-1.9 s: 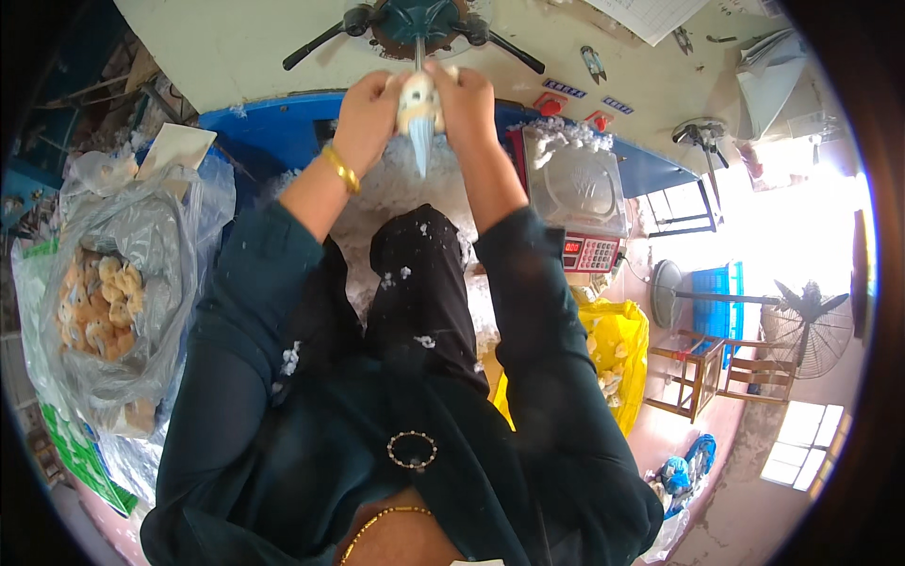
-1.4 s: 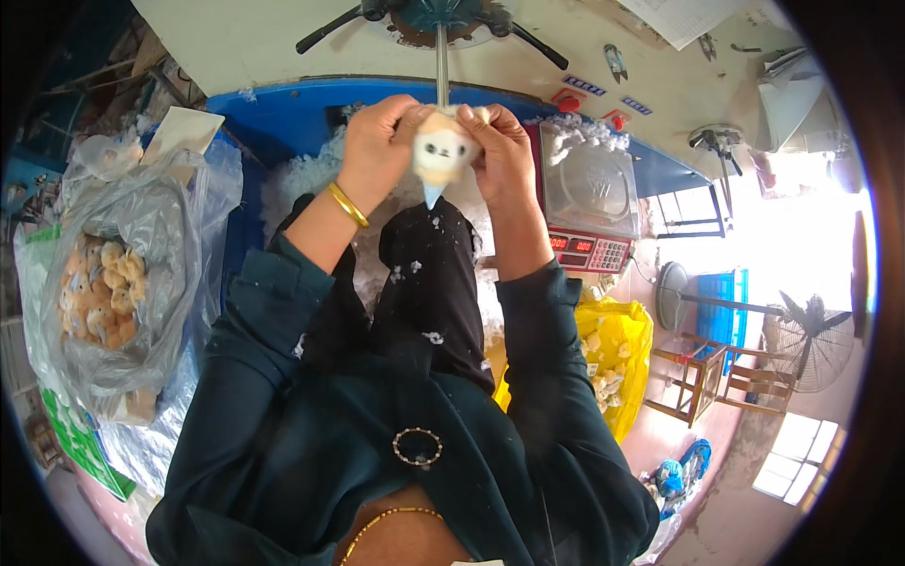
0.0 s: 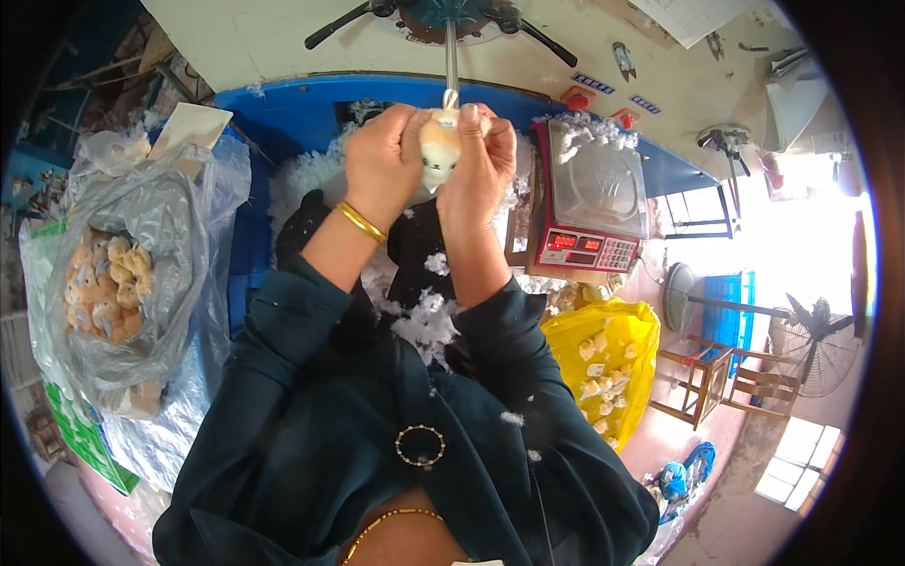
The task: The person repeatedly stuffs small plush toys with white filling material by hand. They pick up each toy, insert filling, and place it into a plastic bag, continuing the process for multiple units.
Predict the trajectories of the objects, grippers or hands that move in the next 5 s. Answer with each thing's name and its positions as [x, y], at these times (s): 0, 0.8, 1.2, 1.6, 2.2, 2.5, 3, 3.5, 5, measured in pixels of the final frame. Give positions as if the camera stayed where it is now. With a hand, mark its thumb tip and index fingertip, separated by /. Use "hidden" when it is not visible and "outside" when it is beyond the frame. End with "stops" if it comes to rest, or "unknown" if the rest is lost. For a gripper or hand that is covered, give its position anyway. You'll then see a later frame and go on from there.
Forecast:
tan plush toy head with blue cone: [440, 144] [491, 196] hidden hidden hidden hidden hidden hidden hidden
tan plush toy head with blue cone: hidden hidden hidden [147, 270] [320, 183] [426, 191] [440, 98] [443, 137] hidden
tan plush toy head with blue cone: hidden hidden hidden hidden [298, 260] [383, 241] [403, 146] hidden [399, 208]
left hand: [423, 114]/[422, 118] [400, 195]/[383, 170] [164, 263]/[142, 258] [154, 279]/[151, 275] [307, 197]/[300, 171] [410, 168]/[413, 172] [426, 82]/[426, 91] [426, 100]/[420, 101] [399, 127]/[425, 154]
right hand: [471, 112]/[473, 131] [506, 162]/[509, 152] [578, 283]/[591, 269] [486, 217]/[483, 198] [330, 180]/[332, 167] [449, 171]/[444, 181] [463, 75]/[461, 95] [470, 116]/[471, 126] [499, 281]/[499, 258]

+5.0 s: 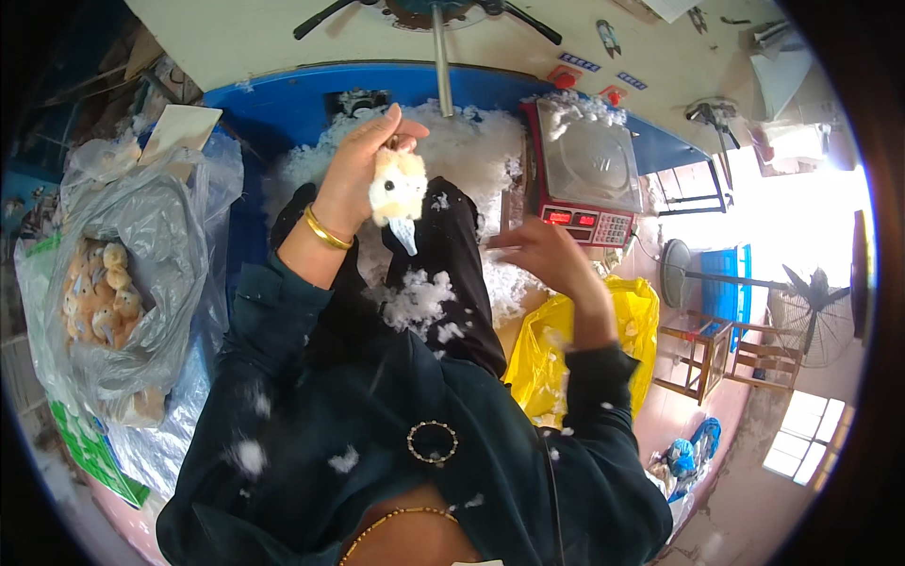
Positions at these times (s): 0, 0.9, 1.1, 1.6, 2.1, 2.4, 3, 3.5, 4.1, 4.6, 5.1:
tan plush toy head with blue cone: [397, 188] [438, 113] [441, 90] [442, 66] [455, 115] [432, 117] [436, 120] [439, 115] [583, 286] hidden hidden
left hand: [395, 108]/[421, 134] [420, 92]/[418, 95] [428, 65]/[433, 72] [426, 44]/[428, 53] [437, 93]/[432, 100] [414, 86]/[411, 89] [415, 87]/[412, 97] [420, 86]/[416, 90] [159, 205]/[147, 199] [135, 251]/[127, 243] [241, 194]/[244, 182]
right hand: [500, 259]/[499, 236] [457, 98]/[459, 107] [454, 66]/[451, 73] [460, 38]/[460, 47] [480, 82]/[481, 88] [461, 97]/[467, 103] [465, 102]/[471, 105] [469, 101]/[476, 105] [599, 271]/[604, 266] [545, 236]/[544, 234] [289, 219]/[289, 168]

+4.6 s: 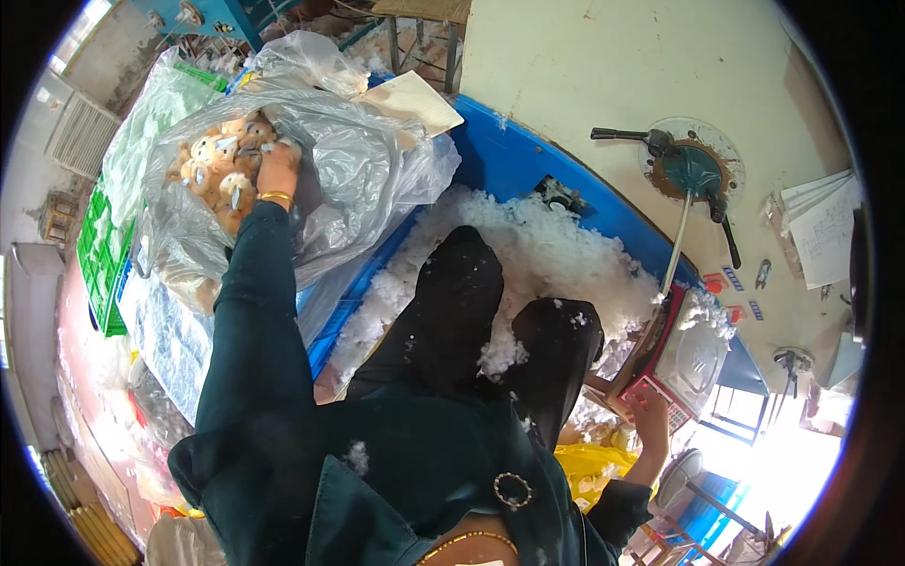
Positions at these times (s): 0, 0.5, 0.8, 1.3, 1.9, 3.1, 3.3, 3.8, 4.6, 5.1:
tan plush toy head with blue cone: hidden [512, 234] [583, 302] [622, 305] [619, 317] [638, 276] [642, 280] [641, 286] hidden hidden
tan plush toy head with blue cone: hidden [464, 249] [537, 297] [587, 308] [589, 307] [614, 254] [616, 262] [614, 267] [616, 318] [611, 311]
left hand: [292, 160]/[290, 148] [494, 232]/[494, 221] [573, 281]/[569, 276] [608, 321]/[609, 302] [623, 294]/[616, 284] [640, 249]/[641, 244] [639, 255]/[639, 249] [632, 255]/[635, 249] [632, 316]/[641, 304] [608, 312]/[612, 295]
right hand: [630, 398]/[630, 396] [519, 284]/[544, 246] [603, 293]/[593, 302] [611, 313]/[623, 308] [641, 307]/[637, 308] [667, 269]/[670, 282] [667, 274]/[670, 283] [666, 277]/[671, 287] [623, 368]/[617, 362] [594, 320]/[617, 312]

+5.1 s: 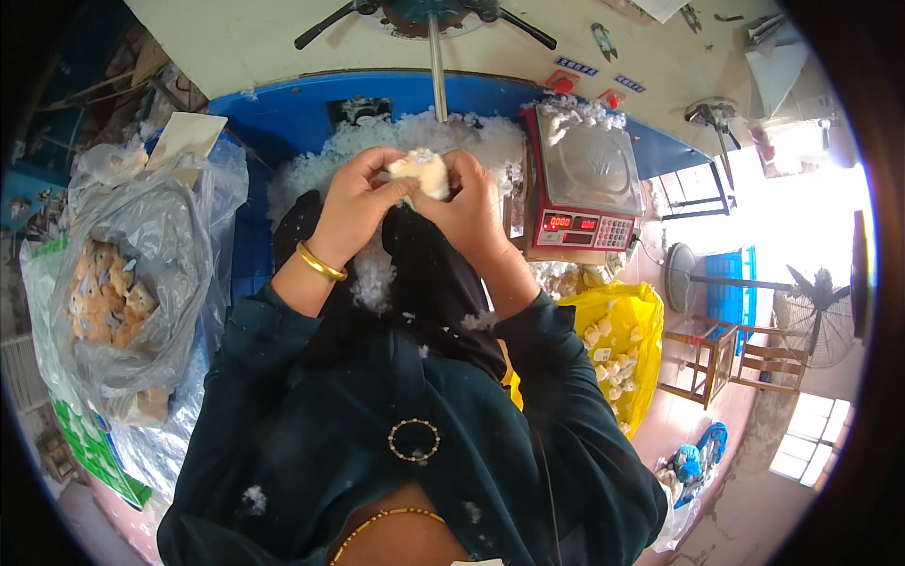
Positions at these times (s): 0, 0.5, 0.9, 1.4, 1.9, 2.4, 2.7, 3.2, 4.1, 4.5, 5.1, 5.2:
tan plush toy head with blue cone: [421, 175] [415, 188] [423, 191] [424, 193] [434, 154] [440, 116] [437, 114] [437, 63] [439, 130] [426, 130] [456, 146] [458, 149]
left hand: [411, 179]/[408, 162] [404, 176]/[412, 163] [416, 178]/[402, 171] [407, 181]/[406, 178] [418, 140]/[422, 134] [422, 103]/[418, 107] [418, 99]/[407, 107] [423, 45]/[410, 56] [422, 99]/[409, 115] [408, 98]/[397, 112] [439, 121]/[412, 131] [436, 126]/[406, 136]
right hand: [411, 196]/[435, 172] [469, 167]/[471, 169] [449, 192]/[438, 182] [451, 170]/[439, 168] [458, 137]/[461, 142] [460, 91]/[466, 101] [454, 87]/[458, 100] [443, 38]/[448, 50] [461, 101]/[470, 108] [449, 106]/[462, 111] [488, 120]/[492, 121] [488, 124]/[492, 123]

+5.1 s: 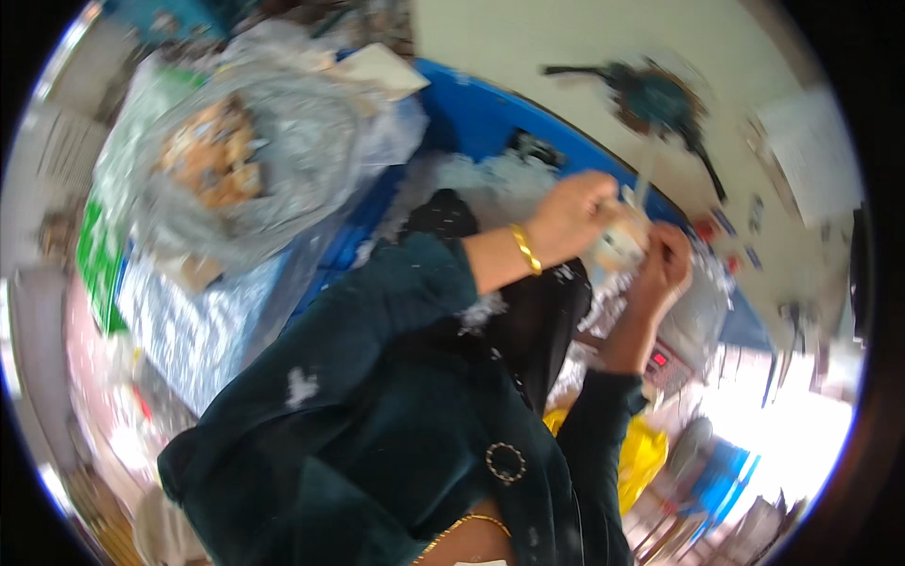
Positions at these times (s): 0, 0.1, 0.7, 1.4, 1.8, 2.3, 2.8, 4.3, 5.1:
tan plush toy head with blue cone: hidden hidden hidden [551, 235] [608, 229] [624, 180] [613, 210] [624, 385] hidden
left hand: [620, 212]/[596, 206] [618, 215]/[591, 208] [262, 170]/[245, 170] [554, 213]/[561, 214] [606, 214]/[603, 210] [618, 158]/[609, 165] [611, 182]/[594, 188] [360, 130]/[362, 115] [420, 159]/[438, 158]
right hand: [651, 231]/[653, 234] [648, 234]/[652, 236] [635, 377]/[639, 377] [575, 239]/[572, 230] [633, 220]/[627, 231] [649, 164]/[644, 172] [641, 202]/[641, 205] [648, 368]/[645, 366] [496, 199]/[502, 176]

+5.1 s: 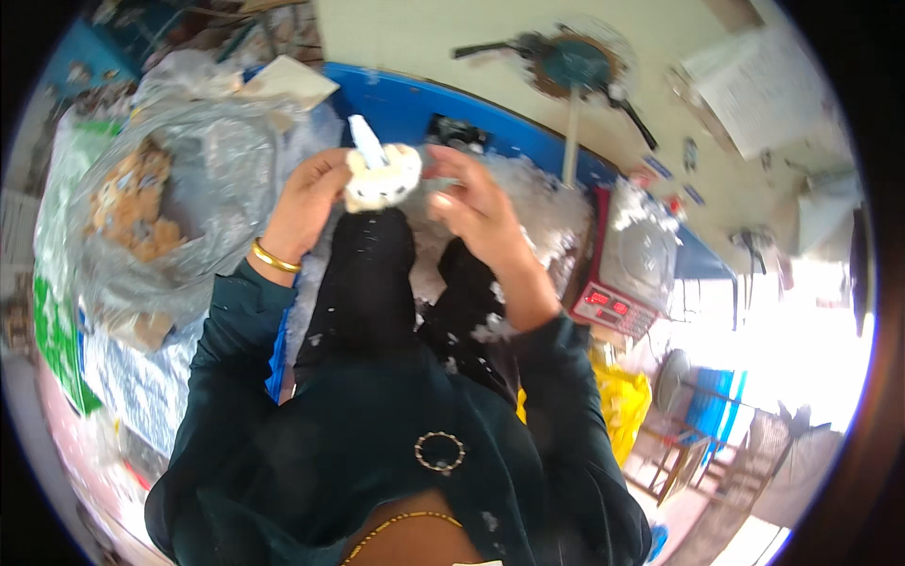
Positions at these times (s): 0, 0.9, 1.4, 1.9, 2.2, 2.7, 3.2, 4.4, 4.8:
tan plush toy head with blue cone: [382, 175] [530, 226] [560, 127] [564, 187] [544, 177] [545, 183] [574, 193] hidden hidden
bunch of unstuffed plush toy heads: hidden hidden hidden hidden hidden hidden hidden [131, 193] [243, 154]
left hand: [348, 166]/[366, 162] [525, 219]/[523, 206] [551, 107]/[547, 114] [557, 164]/[540, 174] [529, 147]/[524, 148] [534, 155]/[527, 156] [554, 177]/[552, 176] [152, 198]/[151, 195] [225, 117]/[231, 116]
right hand: [431, 194]/[433, 168] [544, 225]/[542, 221] [578, 106]/[574, 120] [585, 171]/[588, 177] [568, 174]/[575, 177] [569, 183]/[576, 183] [600, 197]/[602, 191] [579, 284]/[578, 280] [487, 231]/[484, 213]

